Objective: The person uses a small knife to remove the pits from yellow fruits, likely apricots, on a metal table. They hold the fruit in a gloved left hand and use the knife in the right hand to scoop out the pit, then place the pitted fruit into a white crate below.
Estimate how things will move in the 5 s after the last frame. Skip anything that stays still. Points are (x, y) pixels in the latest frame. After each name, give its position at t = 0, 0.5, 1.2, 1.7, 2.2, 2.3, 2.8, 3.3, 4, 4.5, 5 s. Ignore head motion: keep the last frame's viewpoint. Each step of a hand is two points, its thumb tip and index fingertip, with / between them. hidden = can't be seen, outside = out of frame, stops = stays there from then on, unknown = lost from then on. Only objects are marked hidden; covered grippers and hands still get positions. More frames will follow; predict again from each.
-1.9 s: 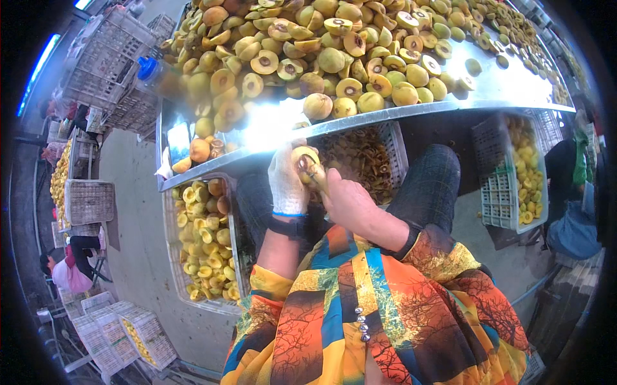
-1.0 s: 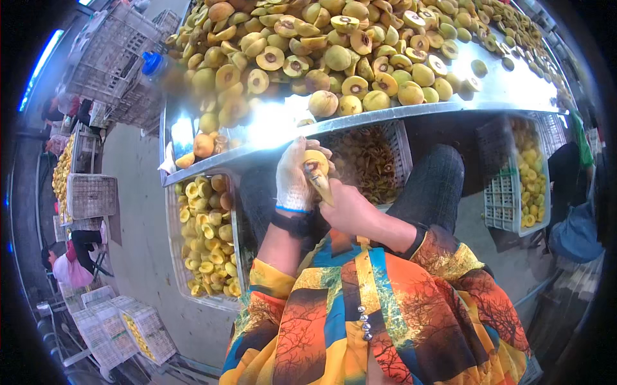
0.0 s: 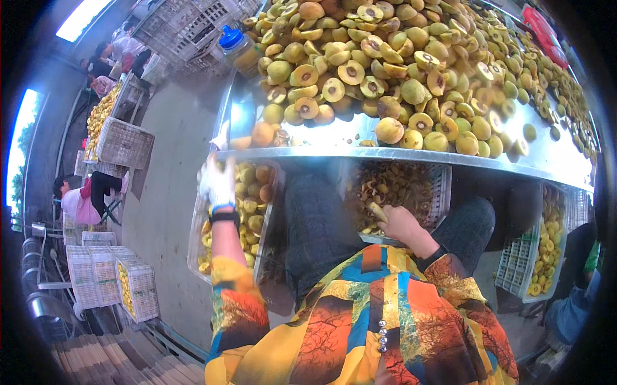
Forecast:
small wooden-handled pitting knife: (377, 211) (373, 173) (381, 180) (377, 193) (372, 206) (371, 205) (371, 208) (373, 212) (396, 162) (379, 181) (368, 192)
orange-yellow fruit half: (240, 142) (288, 150) (366, 196) (367, 184) (367, 191) (364, 187) (372, 190) hidden hidden hidden hidden
yellow fruit half: (307, 108) (307, 108) (307, 108) (307, 108) (307, 108) (307, 108) (307, 108) (307, 108) (340, 151) (362, 182) (364, 176)
left hand: (237, 159)/(219, 154) (299, 163)/(282, 136) (355, 169)/(367, 173) (348, 160)/(365, 163) (361, 161)/(377, 173) (353, 158)/(369, 165) (363, 162)/(372, 172) (268, 152)/(248, 146) (368, 179)/(383, 152) (342, 165)/(362, 166) (347, 160)/(361, 160)
right hand: (380, 226)/(387, 216) (364, 188)/(366, 171) (371, 202)/(378, 185) (372, 210)/(387, 207) (371, 224)/(381, 218) (371, 222)/(380, 217) (363, 226)/(367, 227) (374, 226)/(382, 218) (389, 175)/(388, 171) (370, 193)/(385, 188) (369, 211)/(381, 207)

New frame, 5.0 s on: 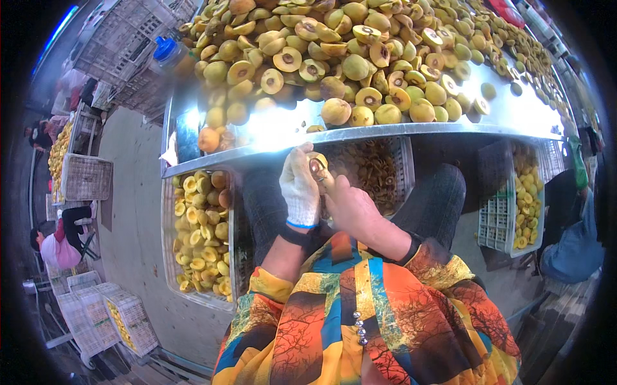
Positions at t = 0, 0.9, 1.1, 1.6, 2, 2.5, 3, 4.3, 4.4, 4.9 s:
small wooden-handled pitting knife: (324, 179) (326, 193) (327, 194) (322, 194) (321, 195) (344, 194) (341, 192) (338, 156) (338, 162) (336, 171)
yellow fruit half: (316, 164) (321, 174) (321, 175) (317, 175) (317, 174) (198, 184) hidden hidden hidden hidden
pale yellow fruit half: (265, 106) (265, 106) (265, 106) (265, 106) (265, 106) (265, 106) hidden (321, 160) stops
left hand: (294, 151)/(311, 148) (312, 150)/(322, 159) (312, 152)/(321, 161) (308, 147)/(320, 160) (303, 144)/(322, 163) (216, 177)/(206, 177) (276, 110)/(256, 101) (300, 146)/(319, 143) stops
right hand: (328, 198)/(340, 192) (326, 213)/(330, 210) (326, 216)/(330, 214) (320, 218)/(323, 214) (322, 219)/(321, 216) (347, 207)/(350, 194) (341, 206)/(349, 192) (331, 172)/(347, 172) (333, 180)/(349, 178) (335, 192)/(349, 188)

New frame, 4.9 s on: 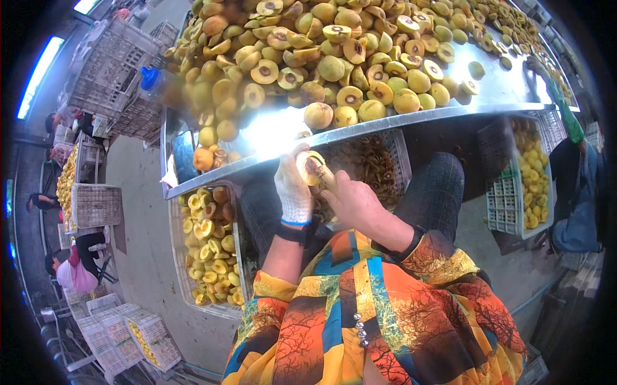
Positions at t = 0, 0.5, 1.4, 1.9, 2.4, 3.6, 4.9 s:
small wooden-handled pitting knife: (324, 175) (319, 186) hidden hidden (335, 194) (331, 157) (318, 190)
greenish-yellow fruit half: (207, 136) (207, 136) (207, 136) (207, 136) hidden (321, 171) (309, 171)
left hand: (286, 153)/(306, 149) (289, 146)/(309, 148) (269, 142)/(300, 143) (203, 161)/(188, 157) (210, 130)/(202, 128) (307, 159)/(325, 157) (294, 153)/(309, 153)
right hand: (325, 195)/(340, 189) (317, 205)/(326, 196) (321, 217)/(317, 213) (340, 219)/(340, 208) (337, 208)/(345, 196) (329, 178)/(337, 168) (320, 210)/(330, 200)

